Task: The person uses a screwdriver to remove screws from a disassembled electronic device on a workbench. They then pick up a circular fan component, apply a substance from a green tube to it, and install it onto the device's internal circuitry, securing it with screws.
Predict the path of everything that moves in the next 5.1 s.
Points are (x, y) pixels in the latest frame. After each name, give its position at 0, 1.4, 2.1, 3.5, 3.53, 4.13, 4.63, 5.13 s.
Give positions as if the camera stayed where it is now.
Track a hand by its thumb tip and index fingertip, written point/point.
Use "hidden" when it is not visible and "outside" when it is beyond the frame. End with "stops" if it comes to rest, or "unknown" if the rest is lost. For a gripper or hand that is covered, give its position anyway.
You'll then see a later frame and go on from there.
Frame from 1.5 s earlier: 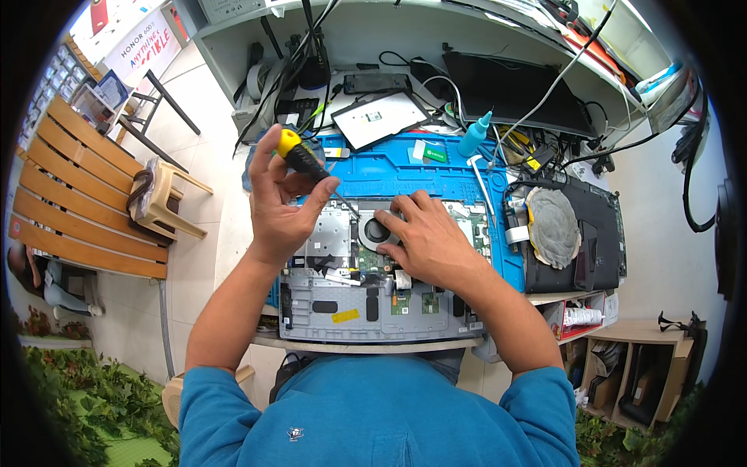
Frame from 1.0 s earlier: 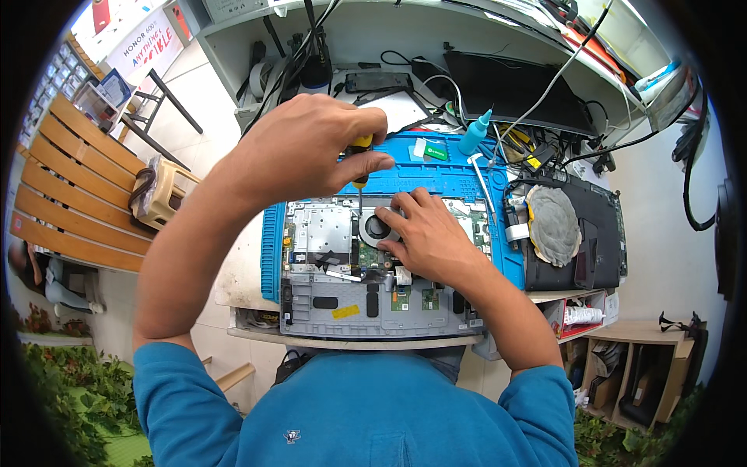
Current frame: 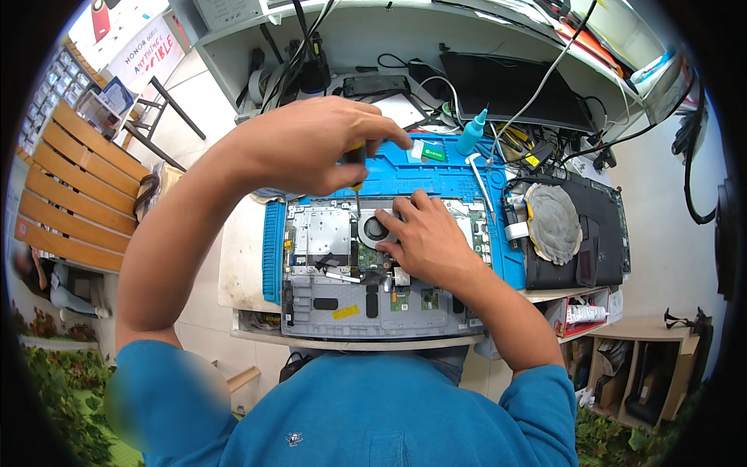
yellow and black screwdriver: (355, 166) (359, 165) (354, 152) (305, 158) (306, 158) (321, 166) (357, 179) (352, 177)
left hand: (362, 156)/(378, 133) (376, 161)/(380, 139) (376, 167)/(391, 104) (337, 170)/(289, 107) (338, 171)/(291, 108) (352, 179)/(318, 121) (363, 160)/(373, 140) (361, 157)/(370, 144)
right hand: (381, 245)/(386, 215) (385, 247)/(403, 222) (367, 241)/(399, 219) (368, 238)/(404, 216) (368, 238)/(404, 216) (364, 241)/(400, 213) (366, 240)/(378, 216) (366, 242)/(374, 216)

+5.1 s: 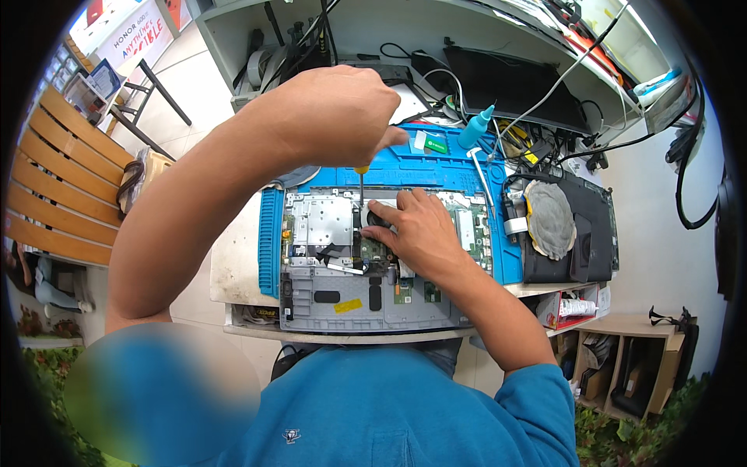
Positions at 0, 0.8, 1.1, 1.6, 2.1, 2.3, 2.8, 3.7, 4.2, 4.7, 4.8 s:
yellow and black screwdriver: (362, 166) (354, 141) (343, 149) (331, 150) (311, 150) (312, 153) (342, 145) (318, 157) (340, 153) (338, 151) (325, 150)
left hand: (373, 146)/(381, 133) (348, 152)/(374, 117) (356, 169)/(362, 115) (345, 172)/(323, 95) (337, 166)/(295, 100) (339, 171)/(302, 106) (346, 167)/(349, 94) (330, 175)/(327, 103) (350, 169)/(358, 100) (350, 172)/(347, 94) (343, 166)/(326, 92)
right hand: (368, 234)/(376, 207) (364, 234)/(375, 212) (361, 239)/(375, 221) (371, 233)/(378, 217) (367, 222)/(375, 213) (367, 224)/(375, 213) (367, 222)/(374, 209) (439, 182)/(431, 177) (430, 202)/(425, 197) (398, 209)/(394, 202) (388, 208)/(385, 201)

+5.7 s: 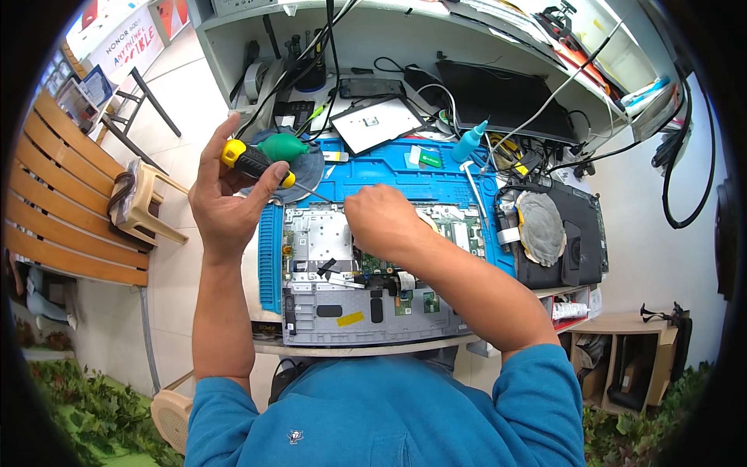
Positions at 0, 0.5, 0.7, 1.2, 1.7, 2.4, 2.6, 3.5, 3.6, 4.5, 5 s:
yellow and black screwdriver: (261, 166) (260, 167) (261, 165) (287, 173) (305, 178) (323, 158) (285, 163) (295, 170) (297, 170) (304, 174) (290, 169)
left hand: (281, 166)/(240, 116) (284, 166)/(241, 114) (283, 166)/(242, 114) (310, 177)/(270, 121) (329, 189)/(296, 127) (344, 178)/(323, 104) (312, 168)/(272, 109) (323, 177)/(283, 119) (325, 178)/(286, 120) (334, 182)/(293, 125) (321, 173)/(274, 119)
right hand: (365, 226)/(365, 224) (364, 226)/(365, 224) (362, 223)/(361, 219) (371, 225)/(372, 218) (377, 216)/(369, 211) (367, 231)/(384, 210) (364, 239)/(394, 215) stops

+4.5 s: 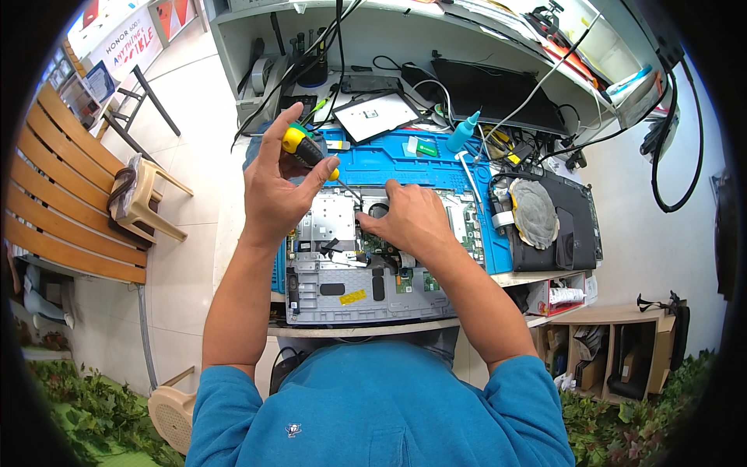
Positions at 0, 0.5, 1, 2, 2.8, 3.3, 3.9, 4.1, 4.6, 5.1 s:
yellow and black screwdriver: (310, 154) (298, 150) (278, 147) (265, 148) (262, 152) (262, 152) (282, 156) (285, 157) (279, 153) (269, 150)
white rectangular panel with black edge: (376, 117) (376, 117) (376, 117) (376, 122) (380, 154) stops
left hand: (338, 162)/(301, 110) (327, 154)/(285, 104) (303, 147)/(259, 104) (285, 150)/(241, 107) (277, 153)/(237, 110) (277, 154)/(238, 111) (301, 160)/(257, 108) (311, 162)/(260, 111) (305, 154)/(254, 108) (288, 146)/(244, 108)
right hand: (363, 219)/(395, 204) (365, 218)/(394, 199) (373, 179)/(381, 178) (416, 146)/(410, 145) (428, 160)/(422, 157) (416, 172)/(412, 166) (395, 197)/(394, 191) (382, 212)/(381, 201) (378, 214)/(385, 201) (378, 206)/(388, 195)

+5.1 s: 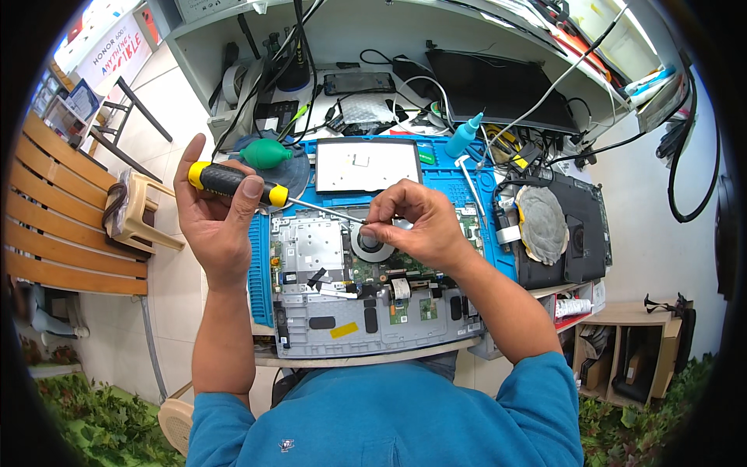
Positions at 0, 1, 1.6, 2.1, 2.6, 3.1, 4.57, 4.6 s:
yellow and black screwdriver: (236, 184) (245, 181) (256, 184) (280, 193) (366, 170) (354, 176) (341, 182) (343, 181)
left hand: (255, 180)/(205, 137) (272, 183)/(216, 132) (286, 188)/(229, 136) (310, 200)/(261, 140) (365, 183)/(398, 154) (358, 160)/(375, 144) (342, 151)/(355, 134) (345, 155)/(355, 135)
right hand: (367, 232)/(378, 219) (369, 260)/(372, 216) (369, 261)/(380, 224) (362, 259)/(377, 223) (360, 260)/(375, 225) (383, 246)/(388, 232) stops

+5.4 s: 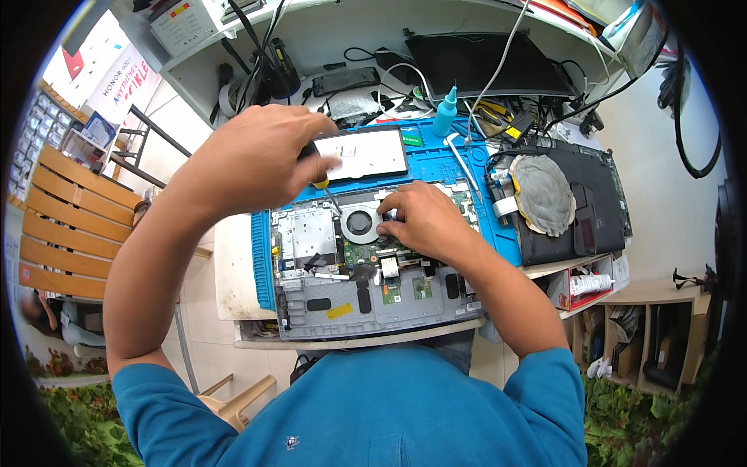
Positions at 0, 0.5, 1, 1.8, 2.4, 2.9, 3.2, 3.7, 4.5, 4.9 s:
yellow and black screwdriver: (313, 166) (311, 175) (315, 171) (299, 100) (338, 104) (324, 146) (335, 171) (336, 173) (340, 178) (343, 181)
left hand: (322, 159)/(323, 131) (322, 162)/(320, 137) (314, 159)/(324, 136) (331, 104)/(312, 77) (364, 102)/(345, 87) (358, 147)/(334, 118) (366, 176)/(345, 145) (368, 180)/(347, 147) (372, 184)/(353, 151) (375, 188)/(355, 154)
right hand: (383, 228)/(385, 212) (385, 228)/(386, 213) (384, 227)/(385, 214) (384, 228)/(385, 216) (382, 228)/(383, 214) (399, 220)/(384, 213) (399, 220)/(384, 213) (396, 219)/(384, 212) (395, 224)/(385, 214) (393, 237)/(381, 230)

